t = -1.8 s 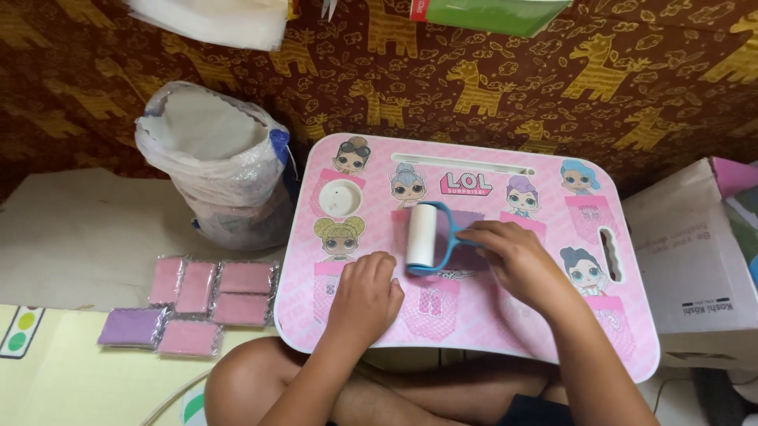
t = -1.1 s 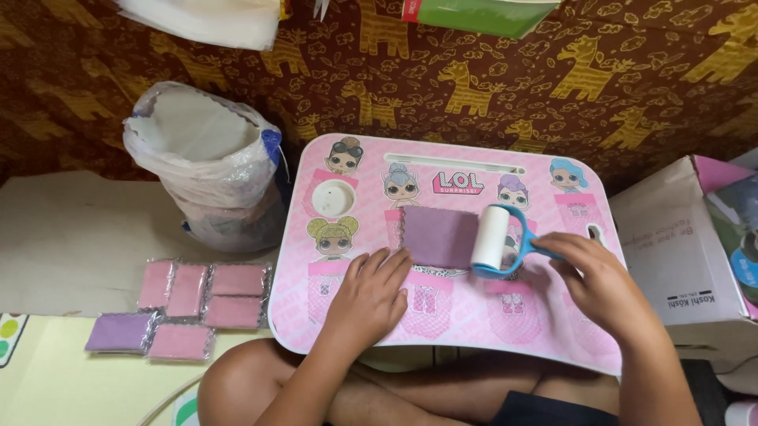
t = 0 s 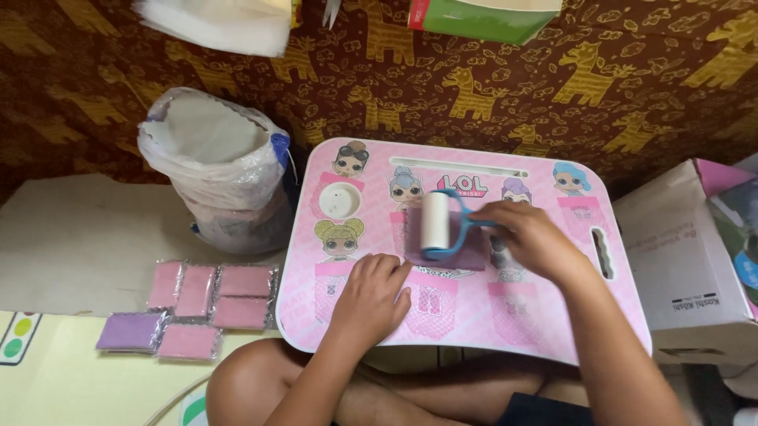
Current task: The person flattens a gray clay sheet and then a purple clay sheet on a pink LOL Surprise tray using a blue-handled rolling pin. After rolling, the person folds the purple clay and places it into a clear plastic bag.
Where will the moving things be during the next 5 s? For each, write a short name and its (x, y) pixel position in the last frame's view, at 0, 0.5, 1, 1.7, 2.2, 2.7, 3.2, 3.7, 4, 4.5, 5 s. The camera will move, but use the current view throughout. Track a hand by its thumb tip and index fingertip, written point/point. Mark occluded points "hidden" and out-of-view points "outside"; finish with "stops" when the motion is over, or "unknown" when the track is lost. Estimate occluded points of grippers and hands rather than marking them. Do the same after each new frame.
blue-handled white roller: (448, 222) (485, 231) (466, 245) (487, 260) (471, 249) (473, 259) (433, 214) (451, 280) (477, 255) (514, 207) (528, 212)
right hand: (493, 227)/(468, 219) (531, 241)/(511, 229) (512, 266)/(492, 247) (535, 298)/(514, 268) (472, 290)/(479, 262) (479, 302)/(484, 273) (433, 253)/(439, 225) (459, 331)/(465, 294) (479, 303)/(484, 270) (512, 249)/(523, 222) (506, 253)/(529, 230)

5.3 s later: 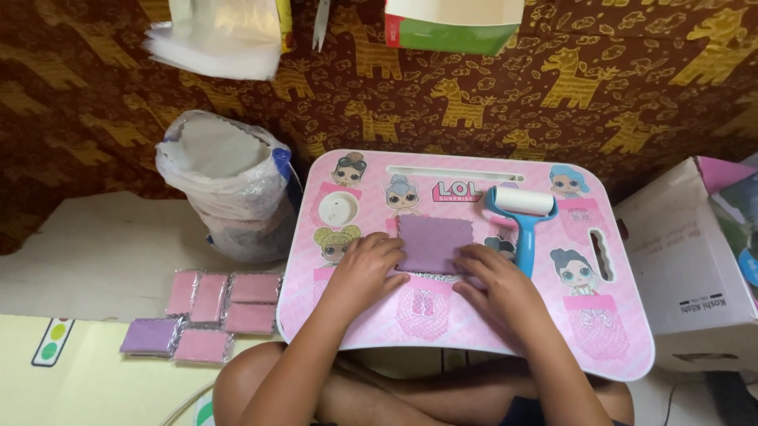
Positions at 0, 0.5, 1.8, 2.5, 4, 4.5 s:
blue-handled white roller: (523, 213) (523, 213) (507, 202) (460, 240) (492, 237) (433, 231)
right hand: (455, 284)/(452, 261) (448, 281)/(450, 252) (527, 243)/(541, 213) (512, 238)/(494, 222) (550, 249)/(531, 227) (480, 241)/(465, 220)

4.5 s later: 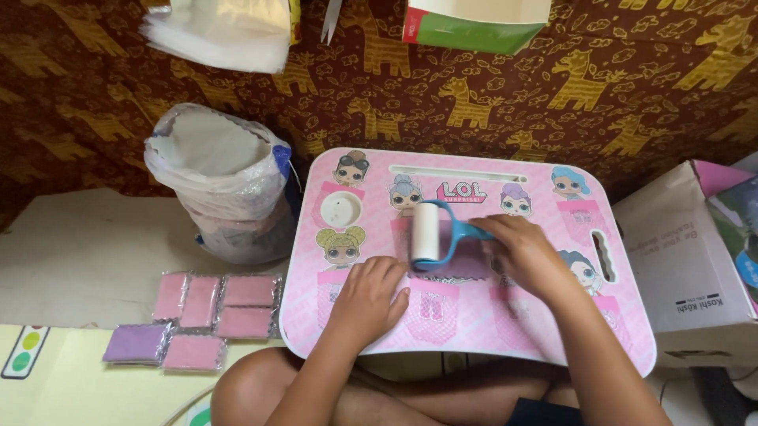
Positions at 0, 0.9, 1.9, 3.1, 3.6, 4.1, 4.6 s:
blue-handled white roller: (438, 233) (530, 211) stops
left hand: (405, 291)/(407, 274) (408, 291)/(412, 262) (413, 306)/(411, 305) (419, 306)/(423, 275) (430, 271)/(422, 253) (426, 272)/(419, 253) (420, 257)/(418, 252)
right hand: (485, 244)/(470, 222) (524, 253)/(555, 228) (459, 277)/(454, 262) (452, 294)/(447, 282) (462, 275)/(469, 250) (468, 254)/(484, 228) (468, 262)/(486, 231)

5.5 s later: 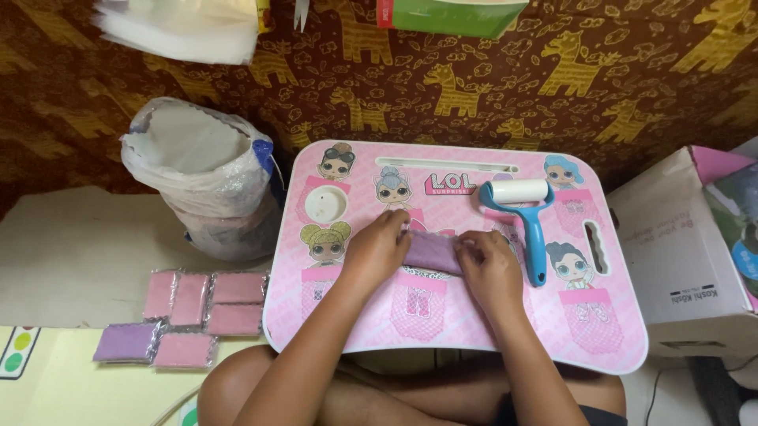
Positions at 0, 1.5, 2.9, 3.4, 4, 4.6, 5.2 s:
blue-handled white roller: (521, 204) (491, 253) (435, 247) (465, 252) (468, 253) (438, 248) (525, 202)
left hand: (406, 237)/(407, 225) (388, 249)/(408, 243) (399, 254)/(407, 241) (400, 253)/(405, 249) (399, 254)/(408, 244) (396, 248)/(409, 236) (406, 276)/(409, 247)
right hand: (456, 246)/(461, 240) (555, 276)/(519, 255) (483, 260)/(460, 248) (515, 269)/(494, 253) (518, 269)/(495, 254) (487, 265)/(464, 249) (526, 243)/(536, 216)

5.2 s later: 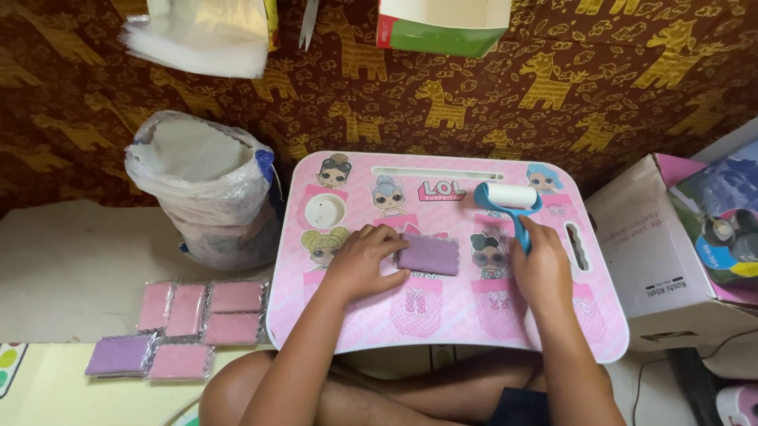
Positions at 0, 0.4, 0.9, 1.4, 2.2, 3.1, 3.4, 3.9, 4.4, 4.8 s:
blue-handled white roller: (512, 205) (510, 206) (510, 206) (510, 206) (417, 253) (419, 254) (441, 251) (430, 248) (468, 250) (423, 246)
left hand: (404, 275)/(406, 248) (404, 268)/(405, 246) (405, 262)/(409, 245) (403, 251)/(403, 224) (385, 247)/(394, 232) (383, 245)/(390, 226) (396, 259)/(398, 236) (384, 243)/(391, 230) (395, 258)/(398, 242) (384, 242)/(390, 228)
right hand: (514, 243)/(522, 218) (443, 276)/(451, 243) (452, 257)/(442, 244) (456, 242)/(461, 225) (464, 263)/(452, 241) (473, 257)/(453, 240) (495, 259)/(474, 241) (481, 254)/(464, 238) (529, 264)/(504, 241) (476, 256)/(456, 238)

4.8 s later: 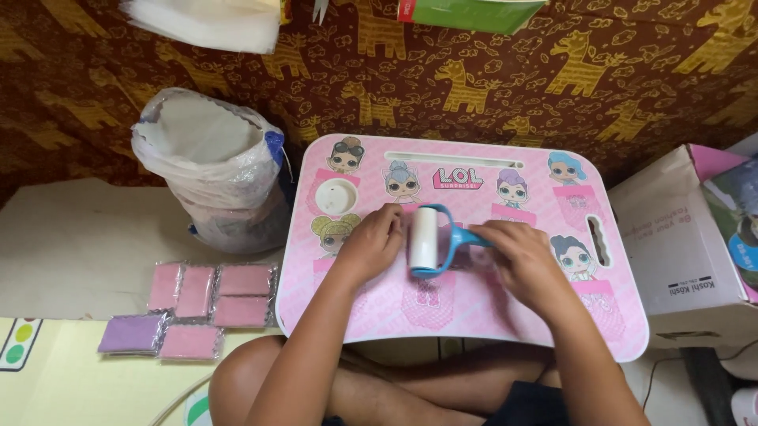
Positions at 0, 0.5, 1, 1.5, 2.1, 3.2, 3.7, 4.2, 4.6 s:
blue-handled white roller: (437, 239) (434, 239) (482, 243) (489, 214) outside outside stops
small clear plastic bag: hidden hidden hidden hidden hidden hidden hidden outside (301, 58)
left hand: (395, 233)/(402, 218) (394, 232)/(401, 217) (408, 245)/(413, 228) (407, 243)/(415, 222) (408, 244)/(415, 226) (410, 242)/(416, 227) (409, 242)/(415, 229) (407, 244)/(412, 231) (403, 235)/(408, 221)
right hand: (492, 250)/(472, 231) (488, 249)/(470, 229) (542, 260)/(521, 237) (527, 256)/(532, 228) (517, 26)/(477, 30) (241, 17)/outside (204, 18)/outside outside (369, 103)/(362, 121)

